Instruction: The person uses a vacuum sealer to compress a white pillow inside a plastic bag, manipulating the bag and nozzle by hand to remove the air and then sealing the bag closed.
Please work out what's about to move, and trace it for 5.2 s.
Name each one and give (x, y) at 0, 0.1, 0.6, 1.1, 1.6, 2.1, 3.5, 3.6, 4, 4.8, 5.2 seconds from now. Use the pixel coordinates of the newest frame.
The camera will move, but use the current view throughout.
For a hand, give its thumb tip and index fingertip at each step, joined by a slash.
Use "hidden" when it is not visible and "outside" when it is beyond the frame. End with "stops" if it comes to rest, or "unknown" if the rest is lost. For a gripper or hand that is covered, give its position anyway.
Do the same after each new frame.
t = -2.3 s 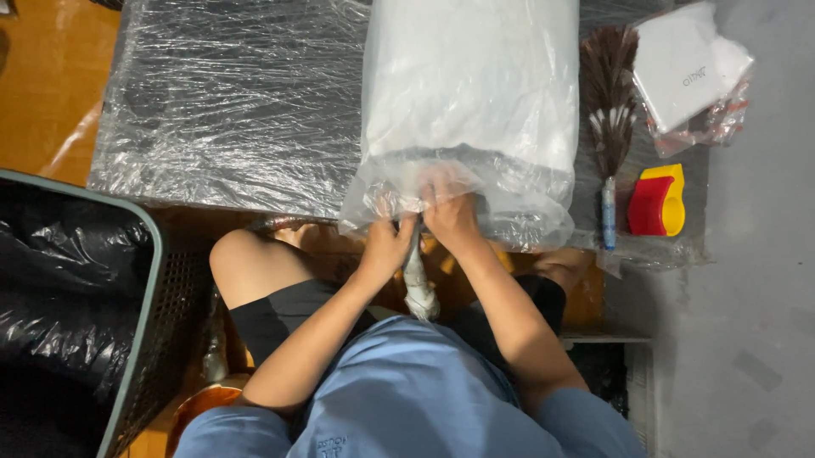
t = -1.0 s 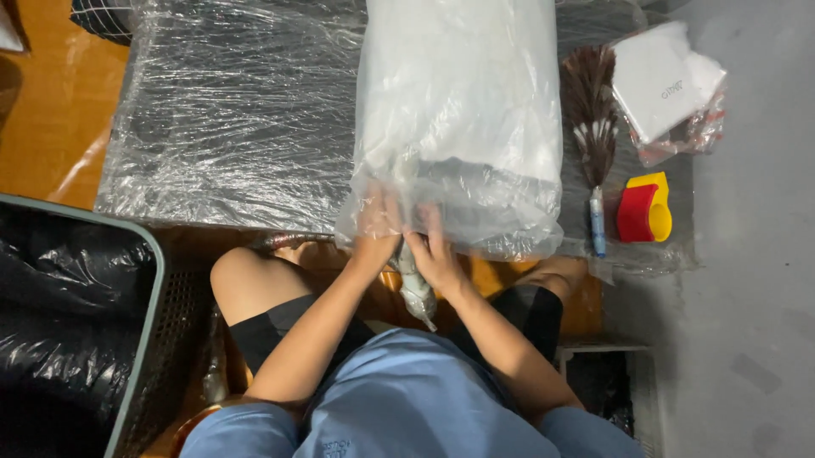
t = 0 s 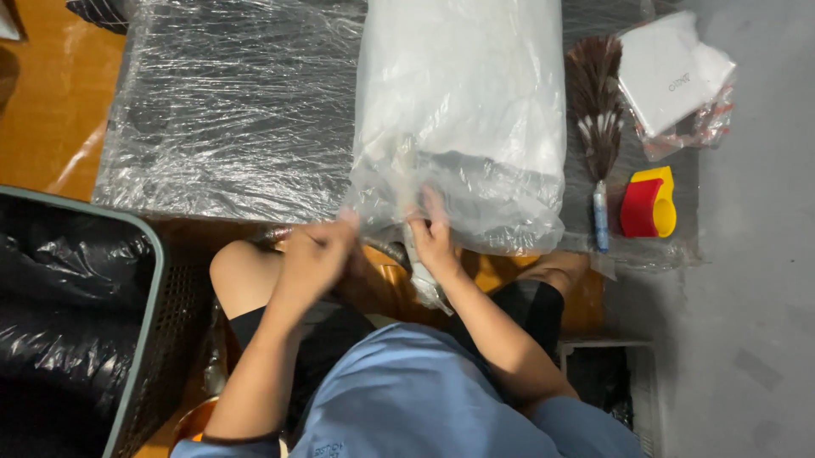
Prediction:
left hand: (359, 234)/(361, 245) (332, 171)/(324, 176) (397, 196)/(389, 198) (403, 202)/(392, 207) (403, 194)/(401, 181) (426, 204)/(404, 188) (419, 220)/(399, 200) (417, 223)/(399, 203) (421, 225)/(404, 206) (422, 224)/(405, 205) (440, 215)/(408, 197)
right hand: (405, 209)/(422, 184) (404, 212)/(424, 189) (404, 207)/(423, 186) (401, 205)/(423, 181) (404, 204)/(425, 181) (423, 200)/(415, 181) (482, 199)/(506, 190) (494, 176)/(507, 176) (510, 225)/(519, 216) (468, 247)/(492, 194) (438, 235)/(439, 234)

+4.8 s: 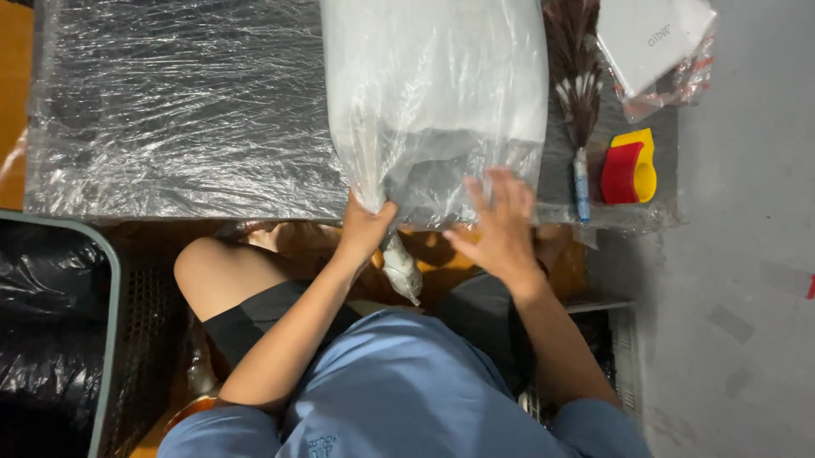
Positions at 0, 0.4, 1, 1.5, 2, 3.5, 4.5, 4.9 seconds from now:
left hand: (397, 206)/(377, 188) (413, 197)/(379, 180) (418, 194)/(381, 180) (415, 191)/(385, 179) (412, 202)/(383, 182) (435, 196)/(386, 180) (424, 198)/(392, 185) (414, 201)/(389, 186)
right hand: (446, 226)/(464, 171) (414, 217)/(414, 215) (418, 233)/(433, 203) (403, 212)/(405, 195) (400, 187)/(399, 165) (404, 224)/(413, 219) (474, 199)/(476, 186) (511, 157)/(471, 164)

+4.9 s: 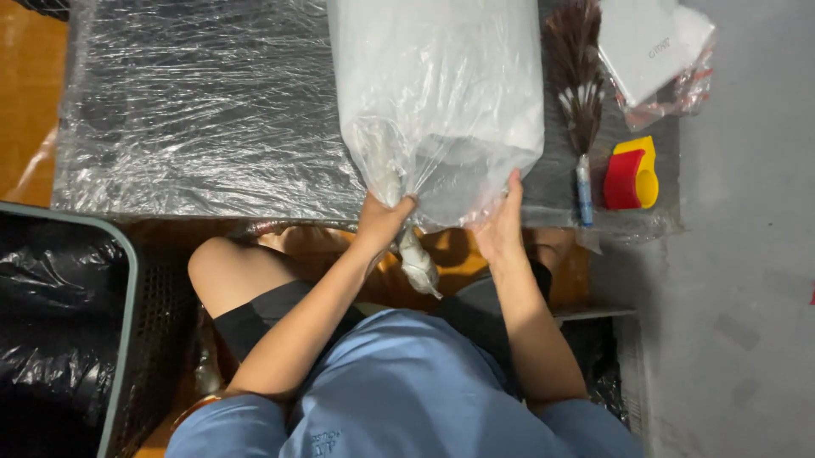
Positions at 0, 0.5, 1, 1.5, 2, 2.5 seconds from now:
white pillow in clear plastic bag: (438, 97) (435, 77) (434, 65) (434, 57) (431, 63) (426, 65)
left hand: (421, 200)/(397, 186) (423, 204)/(403, 187) (419, 203)/(400, 185) (421, 206)/(396, 188) (409, 216)/(371, 181) (409, 216)/(381, 185)
right hand: (517, 157)/(478, 165) (433, 197)/(436, 183) (442, 186)/(416, 182) (381, 186)/(403, 183) (360, 172)/(392, 177) (374, 178)/(364, 191)

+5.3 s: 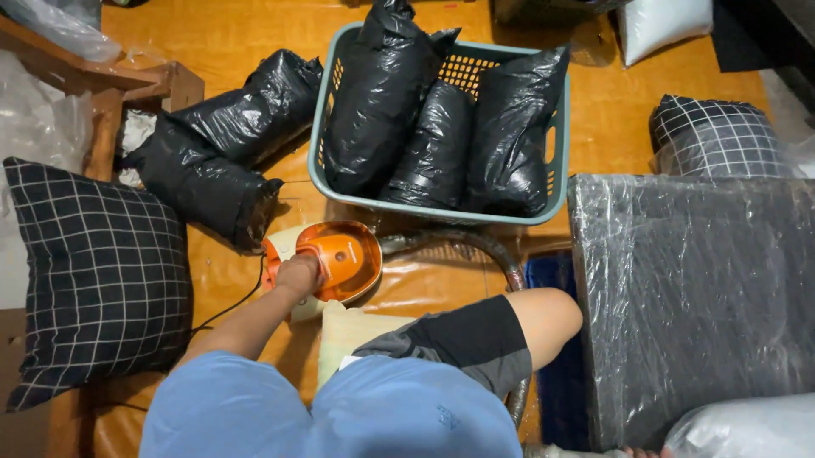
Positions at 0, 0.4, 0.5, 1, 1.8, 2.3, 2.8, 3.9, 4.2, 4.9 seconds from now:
white pillow in clear plastic bag: hidden (736, 442) (736, 451) (700, 401) outside outside outside outside outside outside
vacuum hose with taped nozzle: hidden (559, 457) outside (554, 415) (570, 450) outside (504, 441) (513, 449) stops
left hand: (322, 275)/(312, 268) (311, 272)/(302, 268) (309, 267)/(300, 262) (291, 271)/(285, 258) (296, 339)/(284, 326) (407, 292)/(396, 278) outside outside outside outside

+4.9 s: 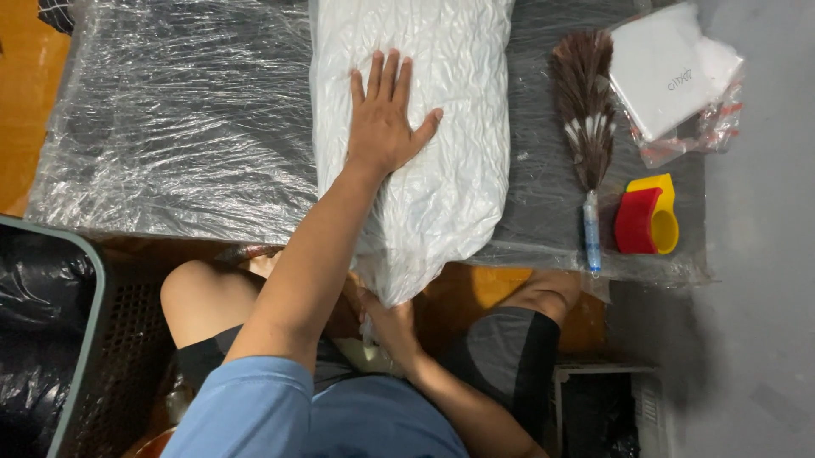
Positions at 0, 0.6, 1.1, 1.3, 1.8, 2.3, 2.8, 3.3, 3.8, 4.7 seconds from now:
white pillow in clear plastic bag: (410, 134) (410, 133) (409, 134) (409, 135) (408, 137) (408, 140) (403, 158) (403, 160) (401, 155) (401, 153)
left hand: (437, 111)/(402, 60) (436, 113)/(403, 65) (435, 113)/(403, 67) (434, 114)/(402, 68) (433, 115)/(402, 69) (432, 118)/(401, 72) (479, 147)/(462, 92) (477, 144)/(462, 95) (472, 142)/(458, 95) (469, 143)/(458, 98)
right hand: (365, 294)/(364, 288) (364, 295)/(365, 287) (364, 295)/(364, 286) (363, 295)/(364, 286) (362, 294)/(363, 288) (362, 294)/(361, 287) (359, 295)/(364, 289) (359, 293)/(366, 285) (362, 294)/(375, 272) (358, 294)/(360, 290)

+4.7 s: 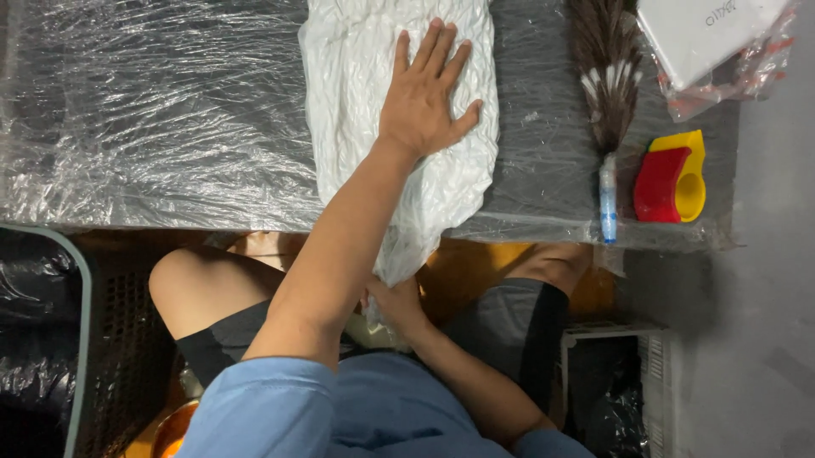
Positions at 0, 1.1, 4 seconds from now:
white pillow in clear plastic bag: (397, 117) (400, 118) (432, 87)
left hand: (478, 100)/(463, 42) (486, 102)/(480, 46) outside
right hand: (362, 276)/(364, 271) (358, 273)/(362, 270) (366, 281)/(377, 300)

